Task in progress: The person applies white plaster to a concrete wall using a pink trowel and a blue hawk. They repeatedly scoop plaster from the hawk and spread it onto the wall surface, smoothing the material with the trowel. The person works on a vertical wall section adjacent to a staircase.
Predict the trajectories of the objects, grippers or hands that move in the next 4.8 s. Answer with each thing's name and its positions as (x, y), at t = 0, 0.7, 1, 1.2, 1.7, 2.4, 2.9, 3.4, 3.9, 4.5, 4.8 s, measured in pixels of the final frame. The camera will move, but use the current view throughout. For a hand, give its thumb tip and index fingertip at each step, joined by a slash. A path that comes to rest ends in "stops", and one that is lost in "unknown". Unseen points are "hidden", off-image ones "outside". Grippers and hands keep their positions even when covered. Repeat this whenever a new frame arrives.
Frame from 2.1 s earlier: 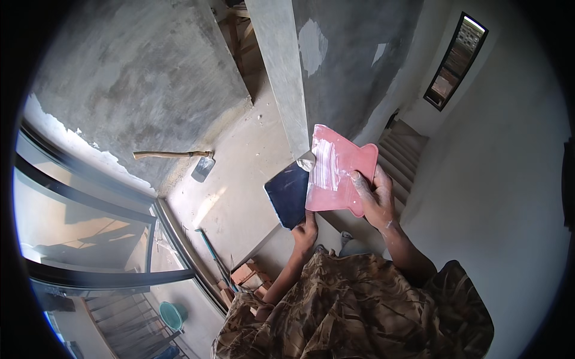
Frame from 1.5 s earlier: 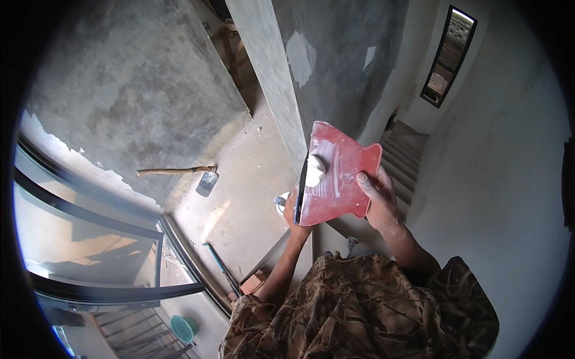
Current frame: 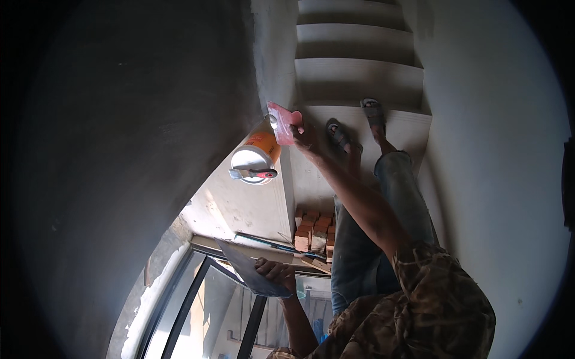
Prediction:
pink plastic trowel: (283, 123) (285, 112) (261, 126) (260, 154) (258, 109) (267, 113) (292, 133) (278, 134) (268, 118) (232, 122) (274, 129)
blue plaster hawk: (252, 269) (245, 260) (240, 257) (235, 259) (239, 259) (237, 261) (231, 263) (238, 264) (243, 269) (229, 274) (223, 283)
left hand: (252, 269)/(255, 265) (248, 258)/(250, 255) (244, 258)/(246, 255) (236, 260)/(240, 254) (240, 260)/(245, 254) (236, 261)/(242, 255) (235, 262)/(237, 259) (240, 263)/(245, 259) (243, 268)/(249, 263) (230, 275)/(233, 269) (225, 283)/(227, 280)
right hand: (292, 125)/(293, 119) (290, 110)/(292, 111) (269, 132)/(272, 125) (273, 160)/(274, 151) (260, 113)/(261, 108) (272, 114)/(275, 114) (300, 134)/(300, 132) (286, 137)/(289, 132) (275, 119)/(276, 117) (251, 144)/(244, 128) (284, 133)/(286, 129)

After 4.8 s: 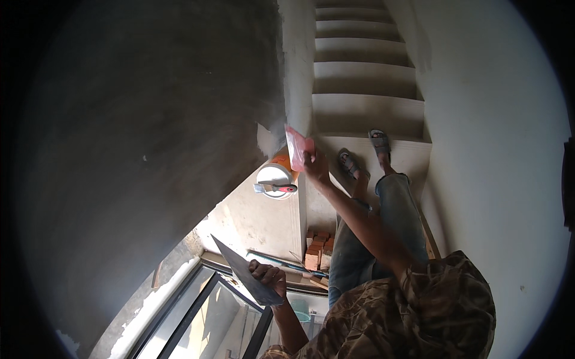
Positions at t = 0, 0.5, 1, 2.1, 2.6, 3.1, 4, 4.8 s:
pink plastic trowel: (297, 148) (264, 152) (262, 151) (263, 125) (264, 165) (280, 149) (276, 177) (283, 137)
blue plaster hawk: (246, 272) (239, 288) (232, 296) (223, 306) (233, 314) (233, 316) (223, 319) (229, 314)
left hand: (247, 272)/(250, 269) (241, 292)/(242, 286) (233, 297)/(236, 294) (227, 311)/(221, 300) (237, 321)/(233, 309) (238, 323)/(233, 314) (234, 326)/(224, 316) (237, 323)/(227, 311)
right hand: (305, 152)/(307, 149) (272, 157)/(275, 152) (273, 171)/(270, 158) (282, 130)/(281, 120) (268, 185)/(267, 172) (280, 142)/(276, 128) (298, 193)/(293, 170) (282, 120)/(271, 115)

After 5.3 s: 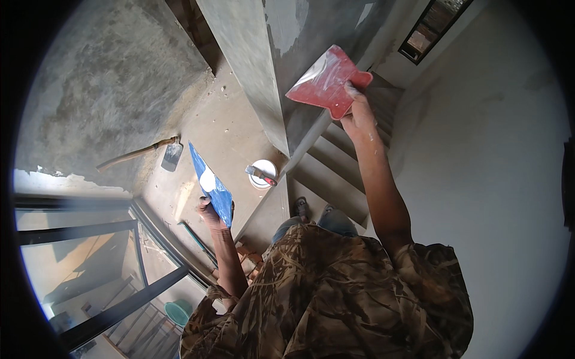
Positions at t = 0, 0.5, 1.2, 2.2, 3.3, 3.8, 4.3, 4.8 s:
pink plastic trowel: (328, 83) (311, 154) (300, 160) (349, 92) (271, 205) (312, 152) (280, 108) (310, 131)
blue plaster hawk: (211, 185) (224, 226) (207, 253) (217, 228) (230, 219) (247, 202) (184, 206) (154, 200)
left hand: (209, 197)/(211, 191) (223, 240)/(226, 225) (205, 265)/(210, 250) (214, 246)/(213, 231) (249, 233)/(247, 225) (256, 224)/(252, 216) (195, 228)/(185, 218) (159, 224)/(157, 214)
right hand: (347, 84)/(345, 77) (315, 164)/(312, 161) (299, 163)/(303, 161) (370, 99)/(364, 86) (285, 201)/(281, 192) (333, 163)/(327, 146) (280, 130)/(284, 120) (316, 126)/(316, 123)

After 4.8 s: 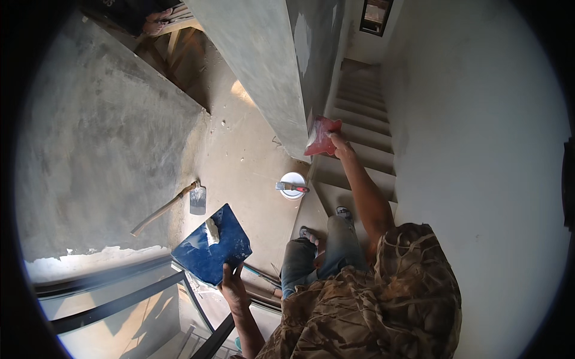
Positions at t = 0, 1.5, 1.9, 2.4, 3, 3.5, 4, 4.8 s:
pink plastic trowel: (323, 136) (324, 175) (320, 181) (325, 162) (355, 133) (327, 162) (340, 133) (338, 149)
blue plaster hawk: (212, 246) (189, 207) (189, 191) (188, 201) (185, 199) (173, 211) (178, 206) (174, 210)
left hand: (226, 265)/(219, 257) (182, 238)/(186, 224) (181, 220)/(188, 209) (179, 230)/(187, 220) (180, 226)/(187, 216) (169, 239)/(175, 229) (175, 231)/(180, 220) (171, 233)/(177, 222)
right hand: (326, 130)/(325, 128) (329, 186)/(330, 178) (322, 190)/(323, 182) (333, 159)/(329, 160) (367, 138)/(365, 135) (331, 178)/(333, 170) (348, 126)/(347, 124) (338, 164)/(343, 154)

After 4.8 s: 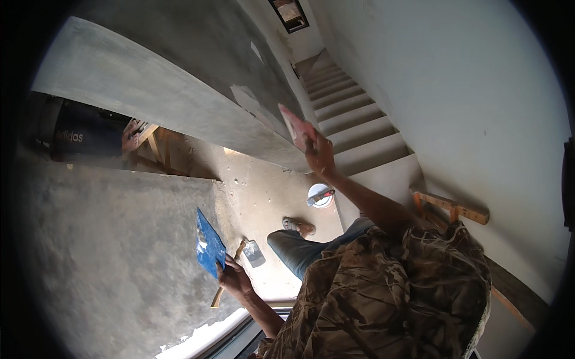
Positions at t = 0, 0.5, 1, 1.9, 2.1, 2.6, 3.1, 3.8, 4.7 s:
pink plastic trowel: (296, 127) (271, 90) (234, 90) (185, 16) (201, 18) (292, 95) hidden (232, 21) hidden
blue plaster hawk: (210, 245) (211, 242) (212, 233) (210, 233) (211, 233) (208, 231) (212, 231) (210, 238) (210, 238)
left hand: (216, 263)/(217, 253) (219, 259)/(219, 248) (219, 253)/(218, 242) (219, 253)/(217, 241) (220, 252)/(217, 240) (218, 252)/(213, 241) (221, 250)/(217, 239) (220, 257)/(214, 248) (220, 255)/(214, 248)
right hand: (304, 137)/(303, 128) (272, 74)/(272, 70) (260, 107)/(259, 95) outside (213, 29)/(216, 21) (293, 81)/(291, 81) unknown

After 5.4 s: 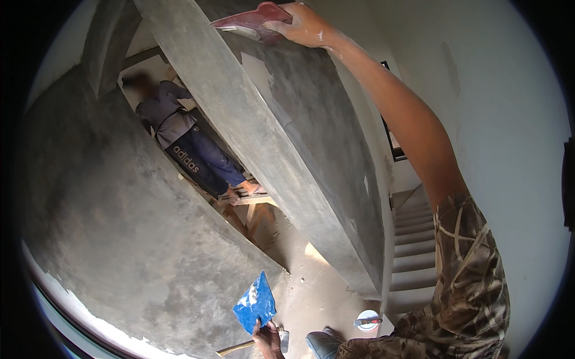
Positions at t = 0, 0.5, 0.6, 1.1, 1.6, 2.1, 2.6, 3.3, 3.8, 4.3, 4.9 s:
pink plastic trowel: (254, 22) (323, 162) (341, 193) (384, 240) (393, 290) (355, 252) (333, 194) (371, 286) (364, 277) (350, 237) (346, 262)
blue plaster hawk: (255, 304) (247, 312) (249, 310) (250, 301) (251, 306) (257, 307) (253, 309) (253, 308) (261, 307) (259, 314) (256, 310)
left hand: (257, 322)/(255, 315) (250, 328)/(247, 321) (249, 327)/(246, 320) (244, 321)/(244, 315) (242, 324)/(251, 312) (247, 324)/(255, 312) (245, 323)/(253, 315) (245, 320)/(254, 312) (250, 323)/(257, 315) stops
right hand: (274, 22)/(266, 13) (343, 170)/(331, 161) (355, 201)/(346, 193) (387, 246)/(387, 241) (399, 292)/(396, 287) (362, 273)/(363, 260) (353, 203)/(344, 193) (378, 295)/(376, 287) (363, 291)/(365, 279) (363, 249)/(359, 239) (361, 268)/(352, 263)

